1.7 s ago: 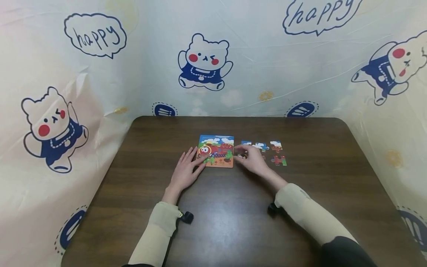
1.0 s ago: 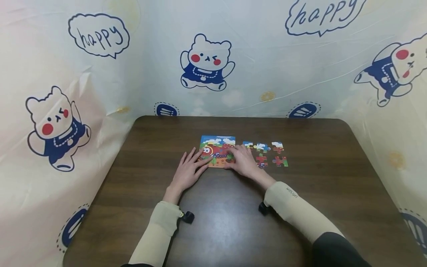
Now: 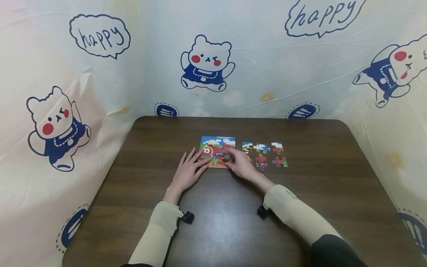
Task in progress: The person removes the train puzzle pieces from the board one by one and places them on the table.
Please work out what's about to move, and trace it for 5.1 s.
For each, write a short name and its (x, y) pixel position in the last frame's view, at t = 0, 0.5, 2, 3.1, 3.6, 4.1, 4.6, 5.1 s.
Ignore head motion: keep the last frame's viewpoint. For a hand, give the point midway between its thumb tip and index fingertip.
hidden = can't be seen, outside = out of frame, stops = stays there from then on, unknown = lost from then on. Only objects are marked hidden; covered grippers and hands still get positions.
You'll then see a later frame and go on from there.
corner puzzle piece with cactus and rock: (227, 159) (225, 160) (249, 164) (274, 177) stops
right hand: (217, 158) (221, 156) (243, 162) (266, 175) (267, 176) (268, 176) (267, 173) (249, 168)

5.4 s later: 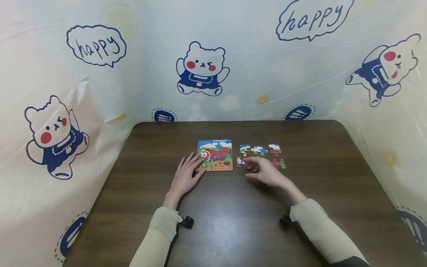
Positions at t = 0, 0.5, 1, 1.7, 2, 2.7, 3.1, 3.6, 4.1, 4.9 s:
right hand: (238, 168) (215, 160) (210, 159) (207, 162) (207, 164) (207, 164) (211, 158) (214, 158) (214, 161) (220, 161)

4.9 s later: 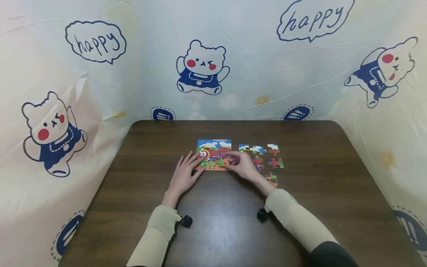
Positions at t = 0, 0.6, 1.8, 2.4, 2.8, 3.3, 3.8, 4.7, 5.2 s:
orange and green edge puzzle piece: (222, 163) (242, 167) (263, 183) (262, 184) stops
right hand: (219, 160) (239, 165) (259, 181) (258, 182) (248, 169) (219, 157) (210, 159) (204, 164) (203, 163)

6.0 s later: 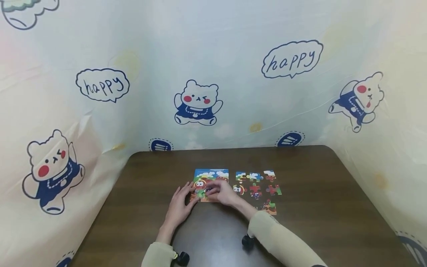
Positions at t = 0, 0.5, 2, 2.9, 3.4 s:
corner puzzle piece with green cactus: (200, 194) (201, 195) (202, 195) (239, 214) (239, 214)
right hand: (200, 192) (198, 196) (198, 195) (233, 215) (235, 217)

